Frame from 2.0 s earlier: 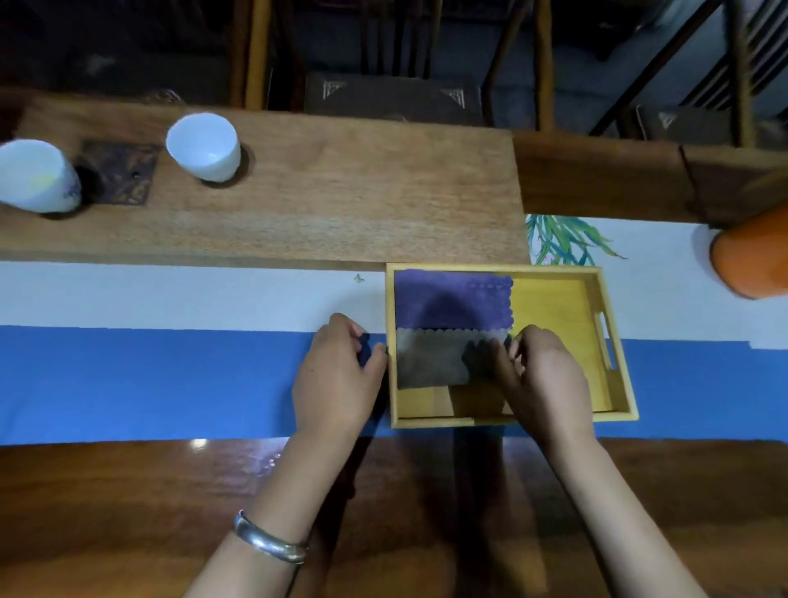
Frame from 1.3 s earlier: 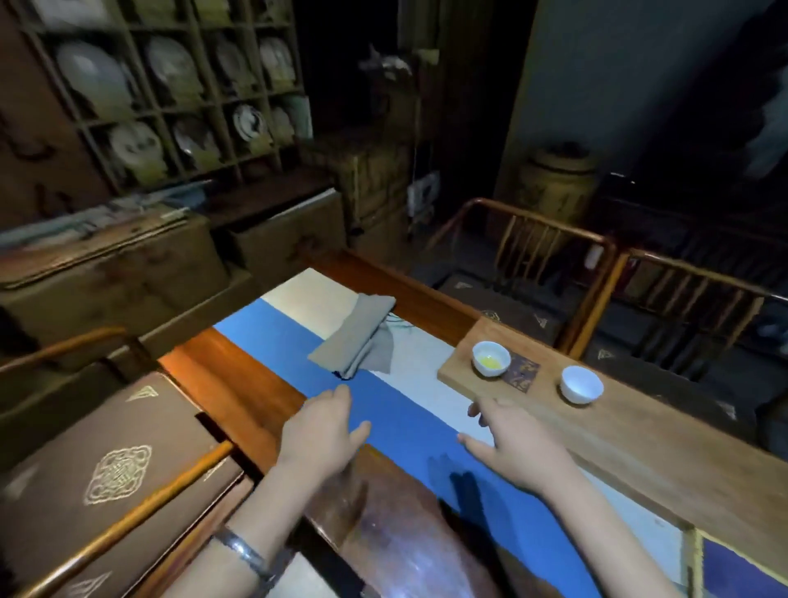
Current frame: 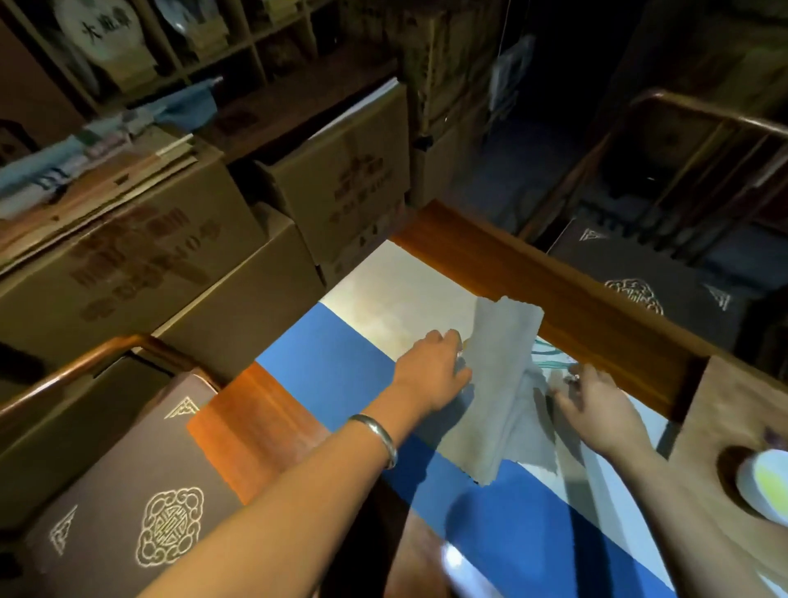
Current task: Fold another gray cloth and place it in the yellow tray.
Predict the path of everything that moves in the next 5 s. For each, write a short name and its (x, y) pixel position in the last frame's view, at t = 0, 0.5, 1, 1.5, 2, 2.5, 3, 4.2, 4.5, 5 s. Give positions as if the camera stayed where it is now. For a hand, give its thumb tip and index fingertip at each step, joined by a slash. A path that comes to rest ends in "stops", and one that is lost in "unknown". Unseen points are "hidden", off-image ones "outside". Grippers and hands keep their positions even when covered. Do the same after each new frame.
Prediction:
gray cloth: (495, 390) (491, 399) (500, 393) (532, 416) outside outside hidden outside outside outside
left hand: (468, 362)/(456, 345) (512, 324)/(497, 298) (515, 303)/(505, 306) (521, 317)/(508, 315) (751, 539)/(739, 525) outside unknown
right hand: (552, 384)/(565, 370) (521, 371)/(529, 353) (557, 365)/(564, 376) (629, 406)/(636, 415) outside unknown

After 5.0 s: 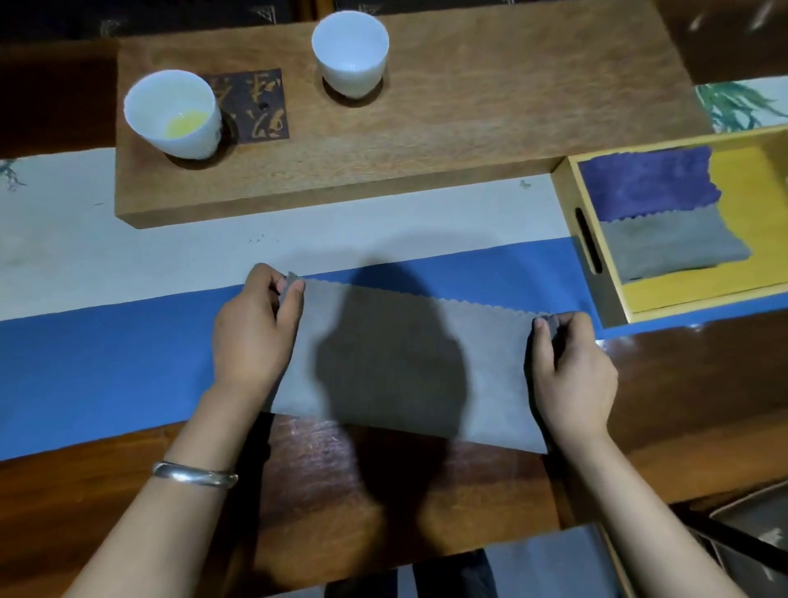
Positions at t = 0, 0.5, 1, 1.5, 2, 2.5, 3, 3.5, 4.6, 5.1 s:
gray cloth: (409, 365) (403, 363) (410, 356) (421, 366) (417, 347) (418, 349) (414, 349) (444, 361) (537, 364) outside
left hand: (295, 282)/(281, 298) (273, 296)/(262, 291) (282, 400)/(285, 384) (281, 348)/(279, 353) (304, 297)/(282, 312) (236, 318)/(225, 342) (313, 317)/(276, 308) (431, 292)/(401, 255) (510, 345)/(519, 347) (715, 255)/(710, 249)
right hand: (543, 321)/(553, 334) (545, 341)/(566, 341) (534, 440)/(527, 428) (563, 391)/(564, 404) (549, 343)/(558, 358) (572, 390)/(582, 385) (418, 361)/(427, 326) (494, 330)/(463, 348) (572, 365)/(573, 374) outside

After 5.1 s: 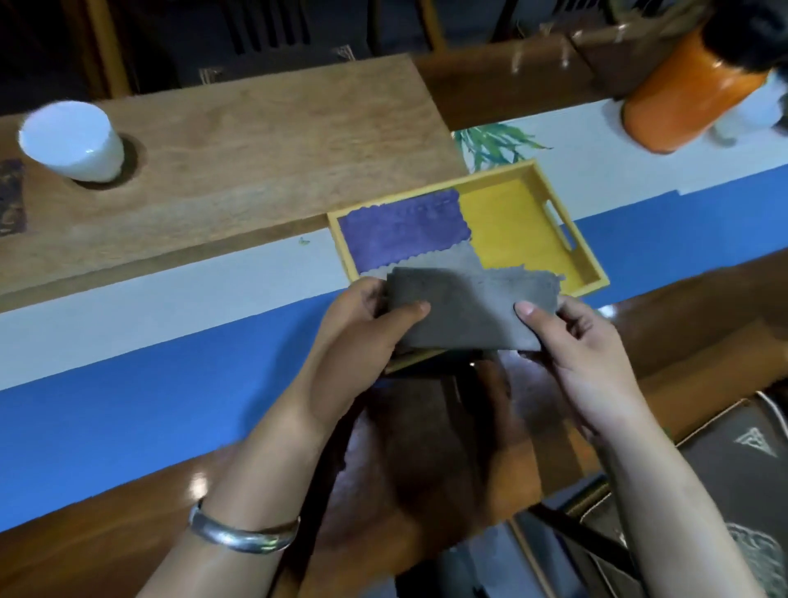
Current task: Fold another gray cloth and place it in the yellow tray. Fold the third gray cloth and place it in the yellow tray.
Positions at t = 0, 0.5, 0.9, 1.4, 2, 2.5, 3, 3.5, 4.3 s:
gray cloth: (472, 308) (503, 200) (487, 209) (489, 206) (508, 203) stops
left hand: (422, 302)/(419, 296) (470, 196)/(458, 210) (459, 200)/(429, 190) (446, 191)/(432, 190) outside unknown
right hand: (519, 305)/(507, 303) (551, 176)/(556, 185) (528, 189)/(548, 187) (533, 177)/(537, 164) outside unknown

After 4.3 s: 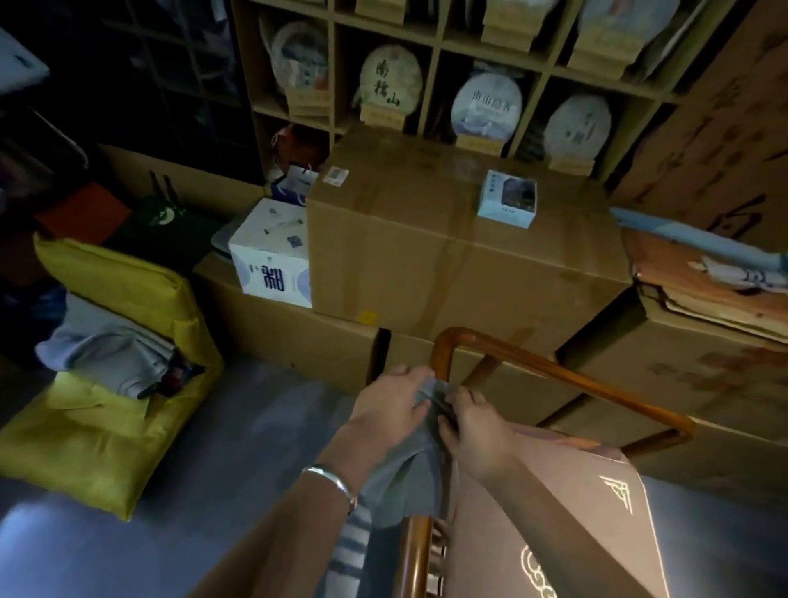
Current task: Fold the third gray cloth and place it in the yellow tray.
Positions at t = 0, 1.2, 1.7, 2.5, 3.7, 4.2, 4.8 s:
gray cloth: (412, 456) outside hidden hidden hidden hidden hidden
left hand: (428, 398)/(432, 369) (784, 574)/(741, 557) unknown
right hand: (440, 413)/(445, 394) outside unknown

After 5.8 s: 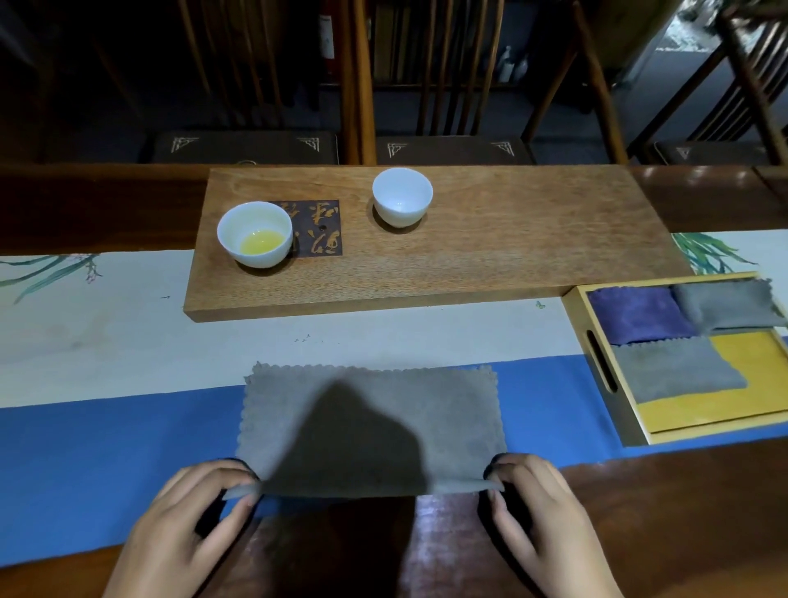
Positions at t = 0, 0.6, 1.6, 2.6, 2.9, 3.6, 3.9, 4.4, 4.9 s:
gray cloth: (372, 432) (364, 442) (364, 426) (360, 425) (365, 420) (463, 413) (452, 425) (453, 423) (671, 406)
left hand: (251, 495)/(255, 489) (246, 437)/(240, 432) (246, 400)/(233, 416) (269, 429)/(232, 438) (283, 415)/(263, 413) (428, 426)/(430, 375) (409, 407)/(384, 386) (432, 414)/(417, 404) (613, 385)/(581, 357)
right hand: (494, 490)/(491, 485) (489, 454)/(494, 457) (487, 396)/(499, 414) (367, 435)/(364, 400) (372, 442)/(364, 412) (482, 417)/(474, 417) (498, 430)/(498, 449) (492, 425)/(507, 434) (722, 413)/(696, 408)

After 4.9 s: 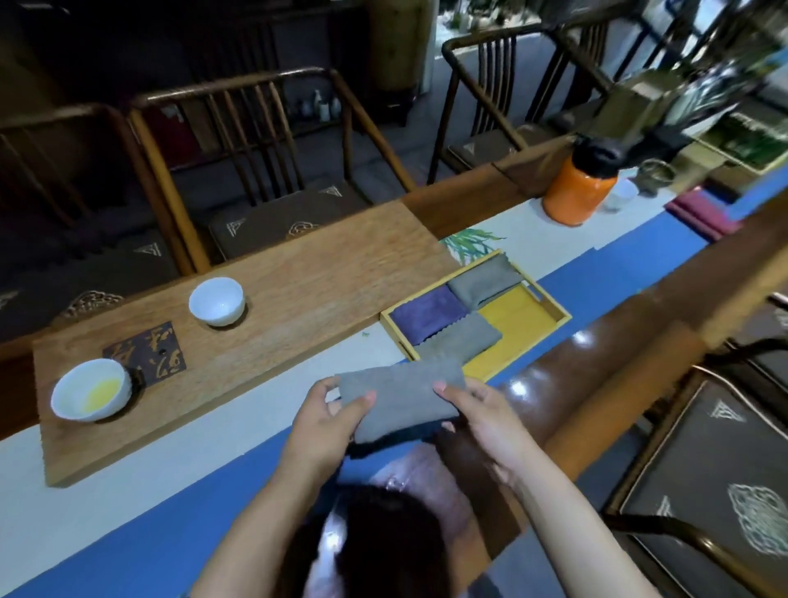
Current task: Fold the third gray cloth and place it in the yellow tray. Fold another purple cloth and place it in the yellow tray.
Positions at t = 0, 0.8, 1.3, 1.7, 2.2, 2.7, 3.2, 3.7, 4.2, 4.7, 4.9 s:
gray cloth: (400, 397) (525, 298) (513, 301) (513, 303) (508, 313) hidden hidden hidden hidden hidden hidden
left hand: (371, 397)/(357, 384) (498, 310)/(478, 310) (488, 311)/(479, 312) (481, 309)/(475, 313) (442, 310)/(424, 309) outside unknown
right hand: (435, 385)/(425, 387) (550, 280)/(562, 282) (532, 284)/(540, 288) (534, 282)/(538, 287) (490, 281)/(488, 274) (142, 542)/(133, 490) unknown

